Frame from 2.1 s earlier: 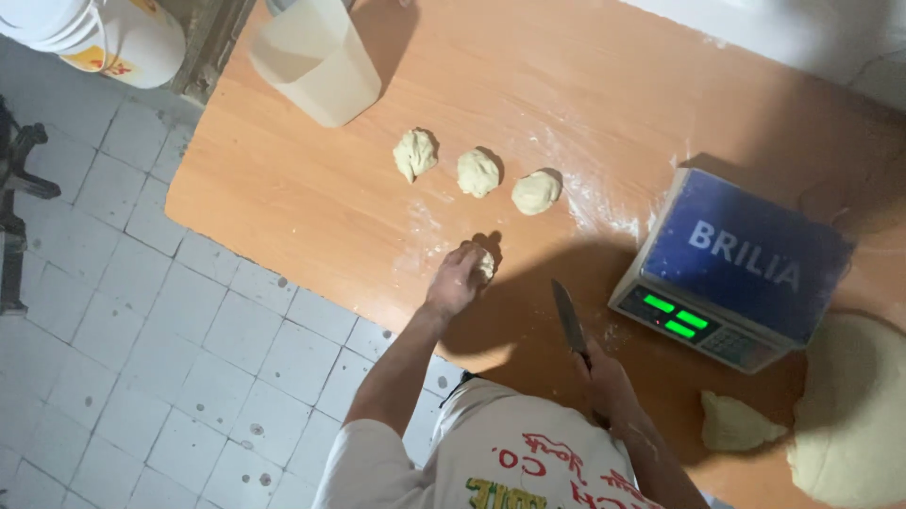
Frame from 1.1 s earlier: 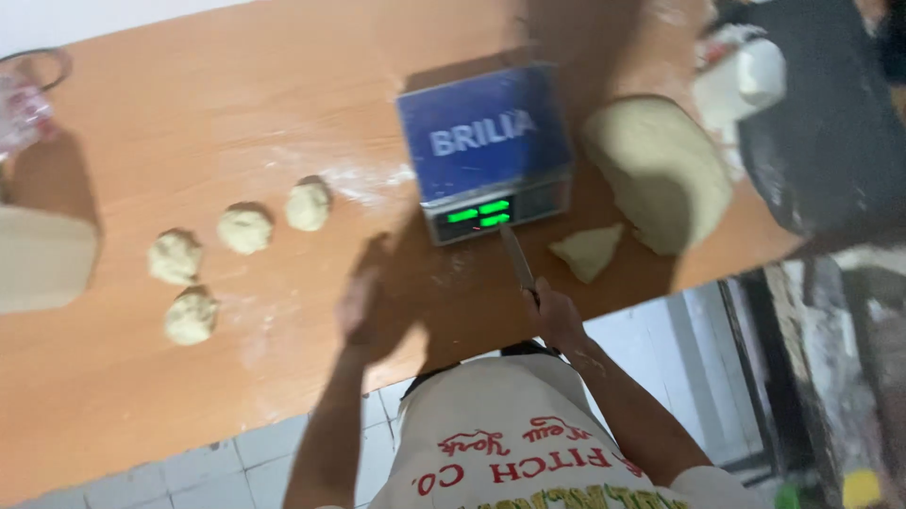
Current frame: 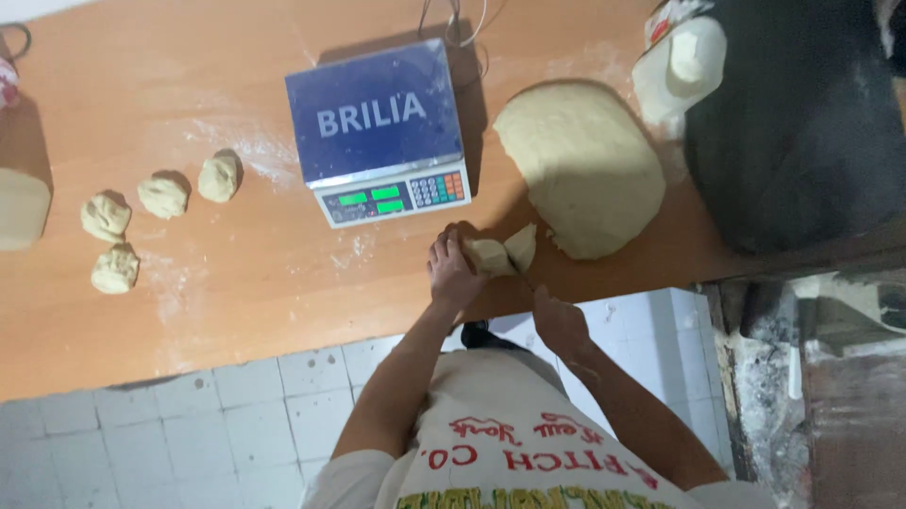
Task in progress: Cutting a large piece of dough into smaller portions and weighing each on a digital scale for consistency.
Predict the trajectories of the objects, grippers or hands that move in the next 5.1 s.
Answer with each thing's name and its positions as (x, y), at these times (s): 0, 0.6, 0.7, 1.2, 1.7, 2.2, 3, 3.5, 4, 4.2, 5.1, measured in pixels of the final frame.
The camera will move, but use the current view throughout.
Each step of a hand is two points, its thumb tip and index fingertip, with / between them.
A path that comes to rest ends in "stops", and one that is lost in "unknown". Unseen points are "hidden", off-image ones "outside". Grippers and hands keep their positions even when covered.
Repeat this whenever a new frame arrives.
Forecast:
kitchen knife: (521, 273) (509, 248) (527, 256) (542, 260) (485, 278) (514, 278) (354, 223) (366, 260) (491, 241) (521, 239) (583, 159)
small dough portion: (487, 256) (428, 223) (402, 170) (347, 128) (347, 128) (347, 128) (318, 160) (181, 243) stops
small dough portion: (522, 246) (522, 246) (522, 246) (522, 246) (454, 263) (459, 256) (467, 258) (471, 259) (471, 259) (478, 260) (402, 113)
left hand: (491, 281)/(457, 234) (408, 192)/(404, 190) (419, 156)/(389, 140) (475, 285)/(474, 275) (447, 248)/(451, 249) (461, 279)/(452, 250) (297, 150)/(323, 146) (207, 238)/(169, 235) (397, 274)/(396, 246) (471, 280)/(472, 246) (433, 136)/(389, 86)
right hand: (538, 311)/(539, 294) (514, 298)/(520, 293) (524, 286)/(533, 291) (533, 291)/(543, 294) (498, 304)/(513, 305) (515, 305)/(528, 311) (376, 246)/(389, 235) (370, 284)/(393, 277) (477, 265)/(505, 262) (513, 264)/(524, 272) (584, 194)/(591, 204)

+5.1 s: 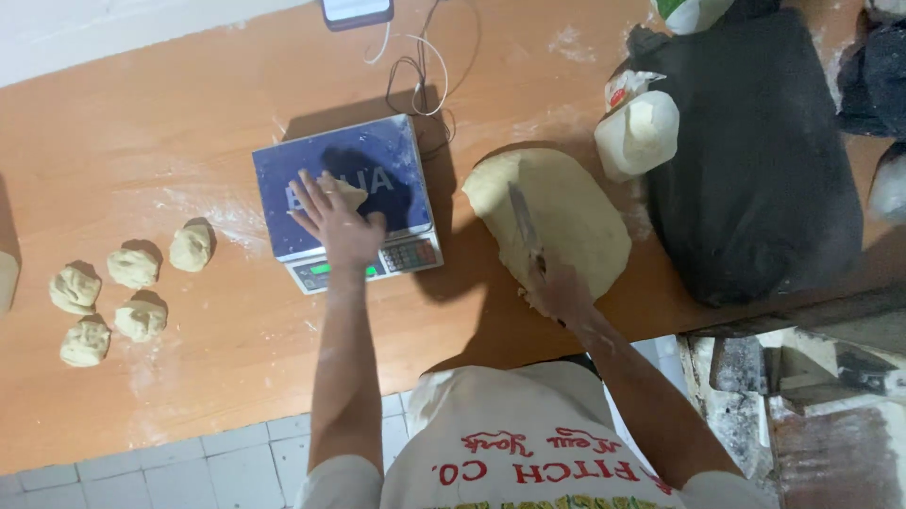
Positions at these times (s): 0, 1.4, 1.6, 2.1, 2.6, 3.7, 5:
kitchen knife: (525, 229) (505, 214) (515, 228) (541, 268) (573, 298) (524, 233) (542, 312)
long dough strip: hidden hidden hidden (494, 233) (494, 233) (509, 254) (463, 305)
left hand: (376, 217)/(331, 175) (513, 215)/(497, 188) (521, 241)/(495, 212) (532, 270)/(513, 229) (534, 297)/(520, 255) (482, 186)/(466, 175) (418, 328)/(391, 310)
right hand: (526, 264)/(536, 271) (534, 237)/(540, 239) (556, 279)/(556, 272) (565, 289)/(570, 291) (608, 342)/(605, 329) (552, 256)/(563, 265) (545, 343)/(557, 339)

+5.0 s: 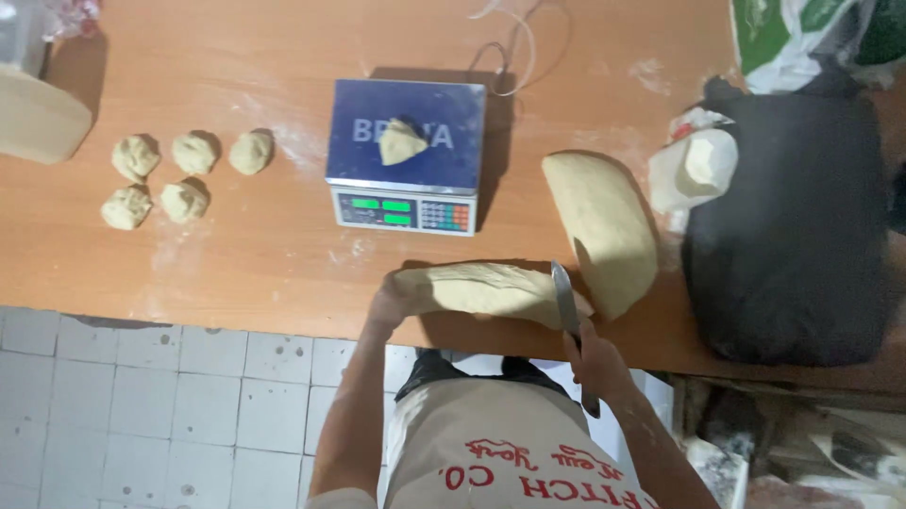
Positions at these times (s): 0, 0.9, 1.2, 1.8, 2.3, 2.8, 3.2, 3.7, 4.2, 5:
kitchen knife: (568, 308) (410, 303) (405, 286) (472, 322) (469, 310) (459, 304) (432, 307) (385, 316) (438, 301) (468, 237)
small dough portion: (401, 141) (401, 141) (401, 141) (432, 128) (418, 139) (418, 139) (418, 139) (418, 139) (414, 143) (239, 209)
long dough strip: (484, 290) (521, 285) (521, 285) (521, 285) (514, 294) (520, 284) (511, 281) stops
left hand: (440, 293)/(417, 269) (393, 304)/(395, 283) (383, 297)/(381, 278) (420, 138)/(403, 117) (405, 308)/(408, 279) (423, 302)/(421, 284) (386, 279)/(389, 272) (354, 242)/(352, 241) (389, 162)/(373, 123) (394, 243)/(384, 227)
right hand: (563, 338)/(575, 340) (413, 335)/(427, 331) (409, 323)/(415, 319) (460, 347)/(473, 350) (459, 341)/(480, 327) (447, 335)/(467, 327) (417, 325)/(444, 319) (385, 347)/(404, 349) (429, 333)/(448, 333) (454, 259)/(464, 262)

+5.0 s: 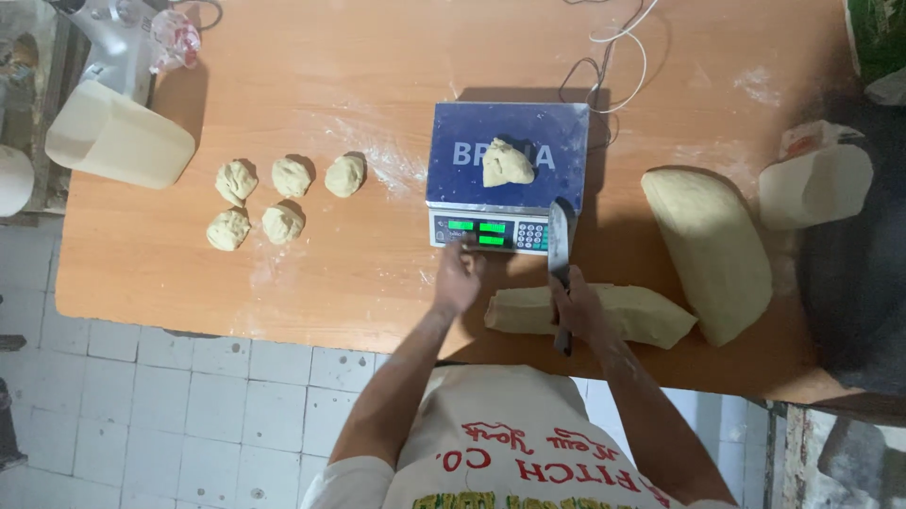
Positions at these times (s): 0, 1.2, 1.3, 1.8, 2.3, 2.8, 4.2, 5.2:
kitchen knife: (559, 254) (509, 279) (523, 293) (524, 315) (532, 341) (567, 320) (508, 333) (554, 319)
small dough portion: hidden hidden hidden (506, 303) (488, 253) (494, 154) stops
left hand: (485, 260)/(473, 243) (375, 242)/(358, 224) (432, 286)/(434, 270) (505, 320)/(507, 301) (501, 267)/(485, 233) (513, 280)/(518, 260) (484, 286)/(480, 277) (519, 309)/(516, 284)
right hand: (546, 277)/(553, 279) (498, 310)/(507, 325) (515, 315)/(523, 331) (528, 353)/(540, 341) (544, 383)/(552, 381) (563, 347)/(573, 353) (508, 363)/(522, 361) (550, 350)/(560, 362)

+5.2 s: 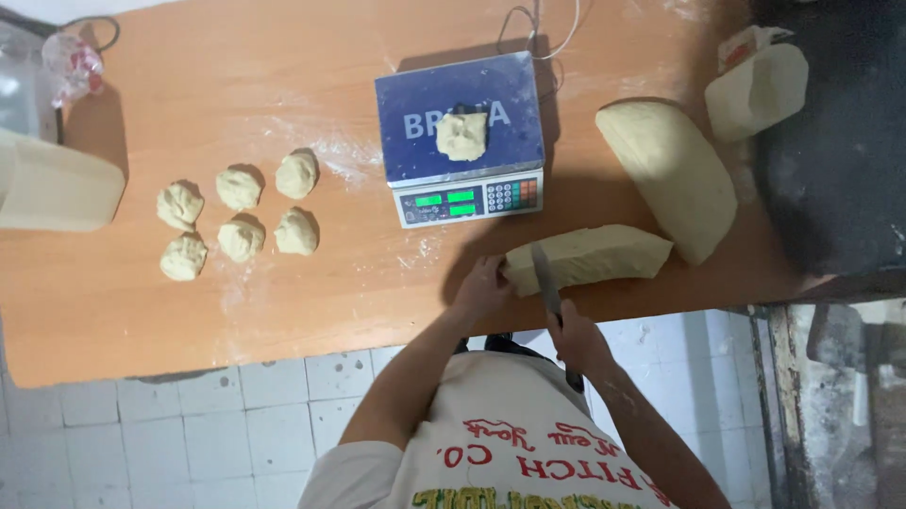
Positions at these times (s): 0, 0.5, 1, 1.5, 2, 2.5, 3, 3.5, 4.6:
kitchen knife: (546, 286) (542, 279) (495, 261) (512, 305) (530, 297) (540, 285) (541, 283) (486, 189) (545, 262)
small dough portion: (462, 134) (462, 134) (462, 134) (462, 134) (462, 134) (462, 134) (462, 134) (449, 142) (347, 164)
left hand: (511, 283)/(503, 259) (484, 275)/(484, 265) (481, 275)/(479, 268) (452, 173)/(448, 178) (483, 253)/(483, 244) (510, 267)/(495, 270) (500, 265)/(483, 260) (436, 144)/(419, 125) (398, 214)/(400, 196)
right hand: (549, 316)/(560, 326) (544, 315)/(553, 321) (499, 295)/(510, 297) (518, 335)/(531, 341) (535, 329)/(545, 337) (542, 313)/(551, 311) (540, 310)/(550, 316) (481, 230)/(488, 223) (544, 291)/(553, 300)

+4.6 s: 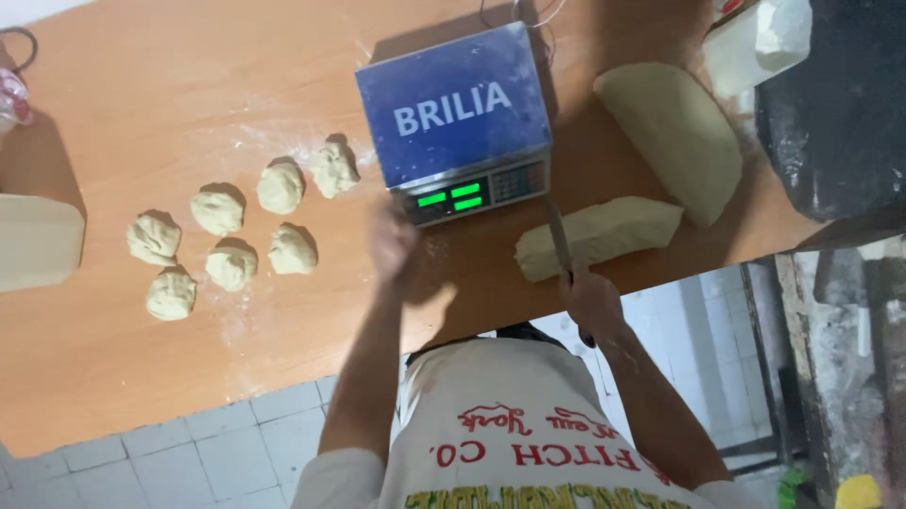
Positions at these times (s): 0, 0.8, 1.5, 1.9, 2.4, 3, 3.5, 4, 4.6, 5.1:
kitchen knife: (559, 240) (544, 271) (565, 257) (586, 252) (601, 248) (525, 212) (427, 147) (515, 193) (595, 229) (551, 187)
small dough portion: hidden (520, 265) (448, 115) (445, 121) (445, 121) (454, 123) (444, 122) stops
left hand: (405, 219)/(404, 200) (540, 277)/(513, 240) (471, 150)/(428, 140) (551, 266)/(540, 229) (568, 247)/(552, 234) (444, 151)/(420, 126) (413, 158)/(411, 148) (487, 227)/(479, 213) (557, 241)/(542, 224) (490, 186)/(463, 165)
right hand: (564, 271)/(573, 276) (567, 300)/(573, 307) (574, 293)/(585, 297) (589, 284)/(597, 293) (602, 281)/(610, 291) (533, 242)/(540, 235) (461, 193)/(461, 166) (518, 228)/(530, 224) (598, 263)/(607, 272) (554, 220)/(557, 223)

